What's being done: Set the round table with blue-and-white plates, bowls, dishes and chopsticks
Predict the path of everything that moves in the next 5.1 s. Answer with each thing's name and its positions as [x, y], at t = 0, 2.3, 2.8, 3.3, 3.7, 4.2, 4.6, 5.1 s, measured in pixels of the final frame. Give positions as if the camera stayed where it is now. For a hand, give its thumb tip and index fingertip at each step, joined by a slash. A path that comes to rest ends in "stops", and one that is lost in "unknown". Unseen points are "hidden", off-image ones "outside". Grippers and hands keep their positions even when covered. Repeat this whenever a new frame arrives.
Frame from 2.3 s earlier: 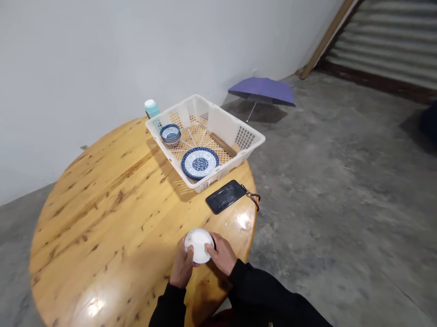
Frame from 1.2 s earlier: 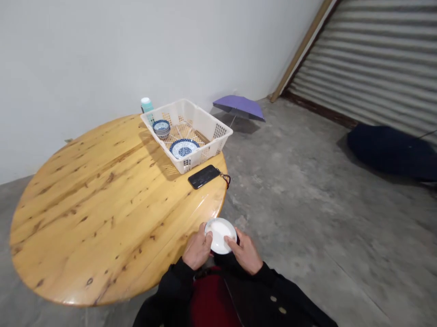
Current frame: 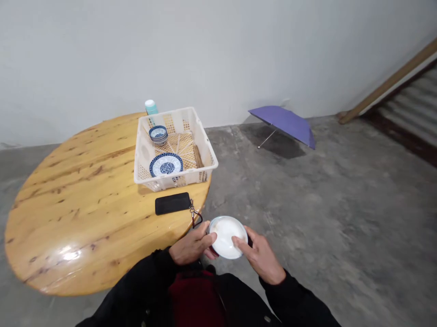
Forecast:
stack of small white dishes: [227, 237] [187, 141] [186, 134] stops
left hand: [220, 235]/[219, 236] [186, 135]/[184, 136] [181, 129]/[180, 130] [134, 131]/[138, 132] [143, 207]/[146, 210] [159, 216]/[162, 218] [171, 217]/[173, 219] [164, 216]/[166, 218]
right hand: [232, 236]/[229, 234] [185, 134]/[185, 134] [184, 119]/[186, 120] [196, 125]/[194, 124] [202, 173]/[201, 171] [198, 200]/[200, 202] [196, 200]/[198, 203] [210, 203]/[211, 206]

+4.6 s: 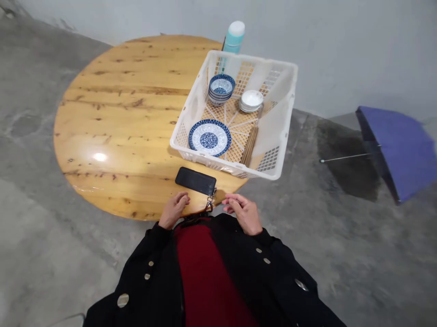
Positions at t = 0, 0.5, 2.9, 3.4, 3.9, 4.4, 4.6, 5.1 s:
blue-and-white patterned plate: [210, 139] [210, 139] [208, 136] [210, 129] [228, 106] [130, 203] [81, 238] [45, 249]
right hand: [227, 198]/[225, 198] [238, 206]/[236, 206] [221, 139]/[219, 139] [222, 130]/[225, 132] [252, 110]/[251, 117] [156, 195]/[163, 190] [105, 227]/[115, 222] [70, 238]/[74, 238]

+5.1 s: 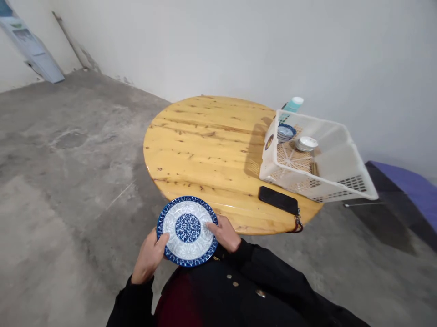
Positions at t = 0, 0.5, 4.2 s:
blue-and-white patterned plate: [188, 230] [178, 188] [215, 123]
left hand: [167, 233]/[170, 232] [162, 183]/[165, 186] unknown
right hand: [206, 223]/[204, 226] [193, 186]/[191, 189] [213, 130]/[215, 134]

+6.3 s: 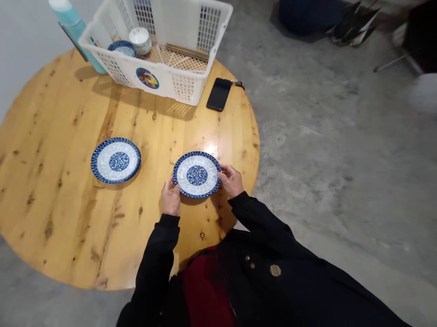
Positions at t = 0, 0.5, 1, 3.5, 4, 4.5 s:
blue-and-white patterned plate: [197, 174] [204, 170] [206, 166] [205, 166] stops
left hand: [181, 184]/[176, 175] [191, 181]/[186, 172] [193, 179]/[188, 172] unknown
right hand: [218, 173]/[216, 168] [225, 165]/[220, 160] [226, 162]/[223, 156] [225, 173]/[225, 172] [221, 176]/[221, 173] [235, 185]/[233, 180]

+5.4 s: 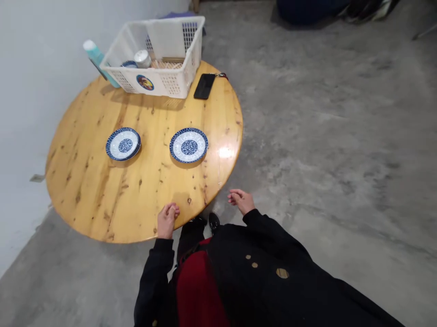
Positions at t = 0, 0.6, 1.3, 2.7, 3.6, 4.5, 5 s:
left hand: [177, 203]/[176, 204] [169, 219]/[170, 217] [133, 240]/[139, 235] [133, 207]/[137, 207] [128, 207]/[133, 207] stops
right hand: [233, 194]/[230, 192] [217, 209]/[216, 207] [190, 240]/[191, 237] [198, 156]/[199, 155] [198, 159]/[197, 159] stops

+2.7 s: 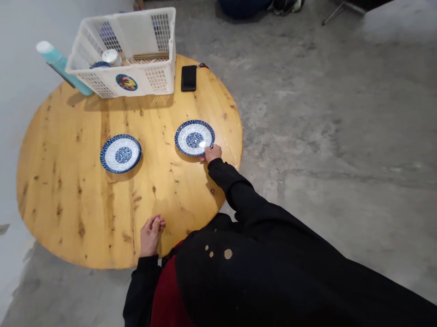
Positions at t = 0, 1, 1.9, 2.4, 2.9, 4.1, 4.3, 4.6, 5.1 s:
left hand: [161, 216]/[161, 216] [153, 219]/[155, 219] [148, 218]/[152, 217] [149, 218]/[151, 218] [149, 217]/[150, 216] [111, 191]/[112, 189] [103, 186]/[104, 185] [102, 183]/[104, 183] [109, 171]/[109, 173]
right hand: [205, 147]/[205, 147] [207, 150]/[205, 151] [206, 153]/[204, 151] [207, 153]/[205, 152] [207, 150]/[206, 155] [174, 167]/[175, 169] [186, 160]/[187, 163] [211, 154]/[213, 159] [206, 159]/[208, 158]

